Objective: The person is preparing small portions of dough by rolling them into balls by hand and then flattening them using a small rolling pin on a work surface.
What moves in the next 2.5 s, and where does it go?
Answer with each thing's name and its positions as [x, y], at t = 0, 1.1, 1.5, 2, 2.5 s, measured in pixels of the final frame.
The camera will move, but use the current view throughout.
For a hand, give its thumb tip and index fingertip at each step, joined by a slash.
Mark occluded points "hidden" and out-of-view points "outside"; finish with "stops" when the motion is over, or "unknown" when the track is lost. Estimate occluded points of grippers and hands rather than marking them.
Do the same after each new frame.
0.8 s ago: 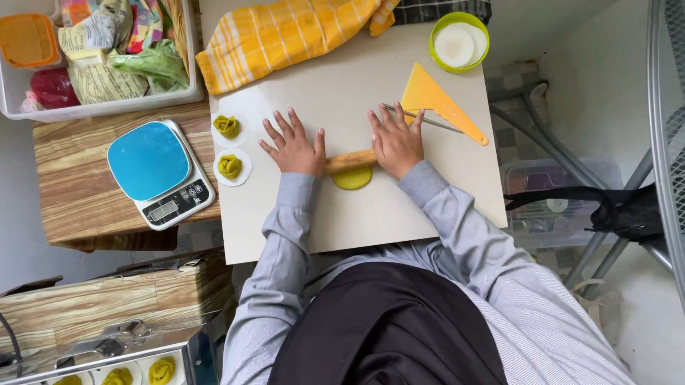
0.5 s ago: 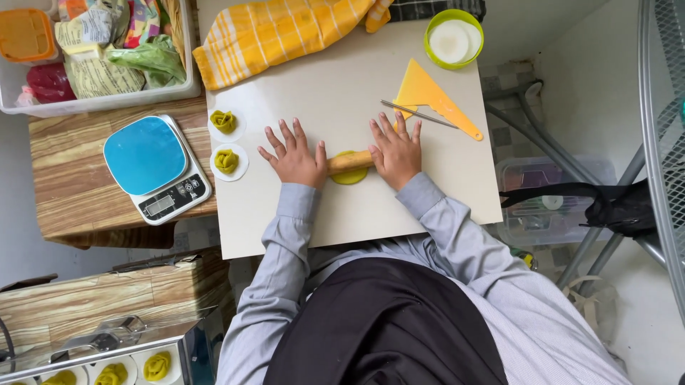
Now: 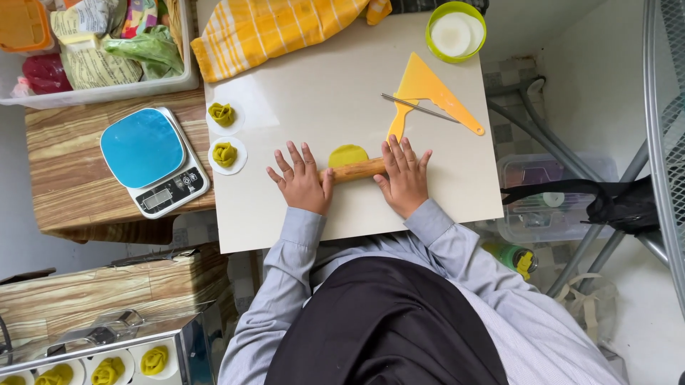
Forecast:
small wooden rolling pin: [356, 170] [347, 150] [346, 150] [355, 169] [350, 160]
left hand: [331, 168]/[305, 144] [318, 133]/[294, 107] [316, 131]/[293, 106] [328, 168]/[309, 146] [319, 155]/[299, 131]
right hand: [375, 175]/[383, 144] [366, 133]/[367, 110] [366, 132]/[367, 108] [376, 173]/[381, 144] [371, 152]/[373, 133]

